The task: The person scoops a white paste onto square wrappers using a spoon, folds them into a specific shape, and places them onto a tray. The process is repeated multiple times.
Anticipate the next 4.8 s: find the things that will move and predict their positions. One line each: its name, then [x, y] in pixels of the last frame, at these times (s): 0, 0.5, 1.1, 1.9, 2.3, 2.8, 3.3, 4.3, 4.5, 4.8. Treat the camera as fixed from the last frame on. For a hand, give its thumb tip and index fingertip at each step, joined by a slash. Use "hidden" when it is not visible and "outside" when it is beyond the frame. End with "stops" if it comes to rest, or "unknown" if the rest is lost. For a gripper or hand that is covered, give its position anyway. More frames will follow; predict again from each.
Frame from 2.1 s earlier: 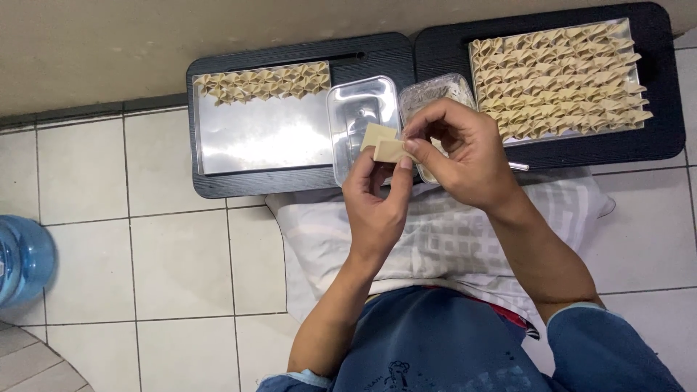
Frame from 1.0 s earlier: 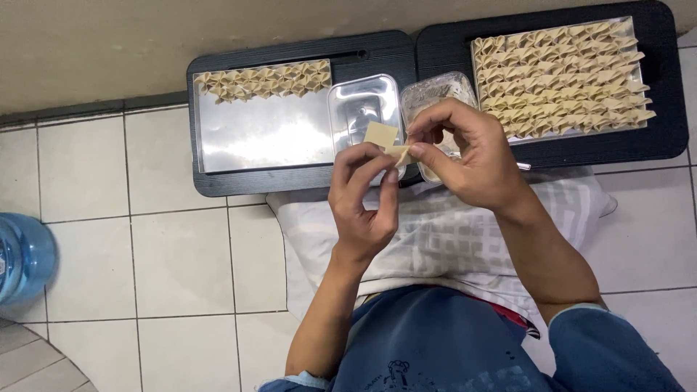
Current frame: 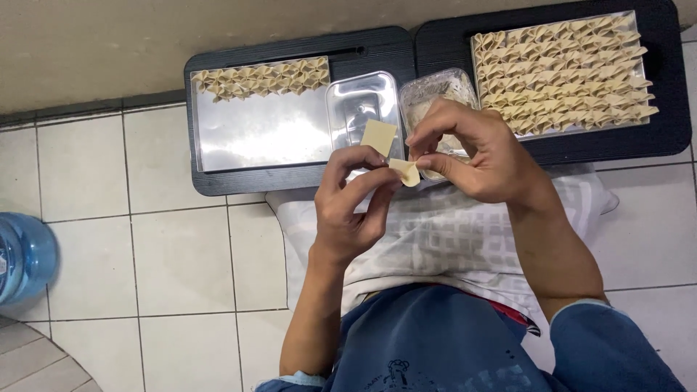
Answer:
pale yellow dumpling wrapper: [404, 171] [405, 180] [399, 168] [394, 153] [387, 154] [387, 157] [389, 163] [380, 161] stops
left hand: [396, 174]/[398, 176] [396, 180]/[402, 182] [397, 179]/[394, 179] [391, 163]/[383, 162] [386, 165]/[379, 162] [386, 165]/[378, 164] [386, 169]/[378, 169] [376, 170]/[375, 166] stops
right hand: [414, 164]/[409, 145] [412, 175]/[400, 158] [406, 166]/[401, 146] [406, 153]/[415, 149] [398, 158]/[401, 153] [401, 168]/[400, 155] [401, 171]/[402, 157] [395, 169]/[390, 167] [394, 170]/[388, 169] [395, 167]/[387, 178]

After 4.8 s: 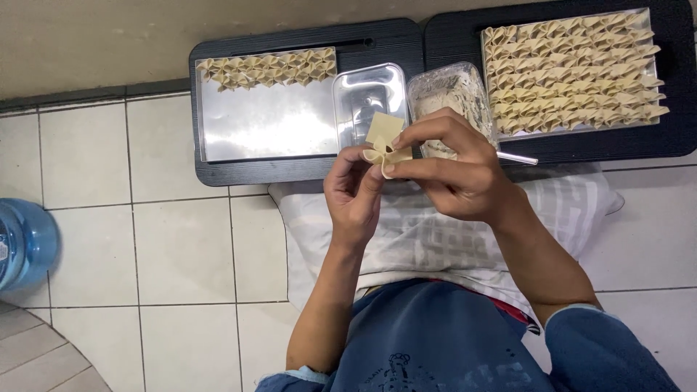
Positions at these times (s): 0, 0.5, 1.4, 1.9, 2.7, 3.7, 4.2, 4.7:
pale yellow dumpling wrapper: [384, 157] [384, 163] [382, 167] [379, 169] [382, 173] [384, 176] [367, 172] [342, 165]
left hand: [380, 166]/[377, 161] [380, 169]/[374, 163] [382, 176]/[378, 172] [378, 174]/[377, 168] [384, 176]/[380, 174] [378, 176]/[380, 172] [361, 175]/[363, 167] [337, 167]/[340, 158]
right hand: [397, 164]/[389, 174] [392, 167]/[391, 157] [390, 169]/[390, 169] [386, 170]/[393, 165] [391, 166]/[397, 160] [390, 172]/[397, 163] [373, 167]/[374, 164] [350, 152]/[345, 130]

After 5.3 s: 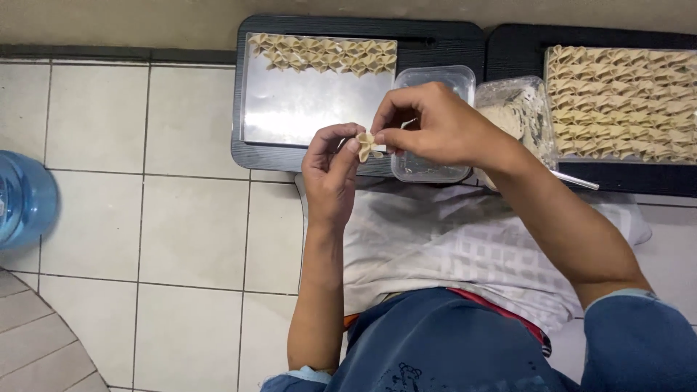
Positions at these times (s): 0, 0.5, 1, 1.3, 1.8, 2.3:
pale yellow dumpling wrapper: [368, 146] [273, 67] [261, 55] [258, 59] [259, 56] [261, 53]
left hand: [355, 141]/[352, 132] [327, 149]/[333, 140] [334, 150]/[341, 142] [337, 151]/[343, 142] [340, 152]/[346, 143] [343, 153]/[348, 143]
right hand: [383, 141]/[378, 135] [279, 54]/[278, 55] [265, 40]/[269, 40] [262, 46]/[266, 43] [266, 58]/[266, 45] [267, 58]/[261, 37]

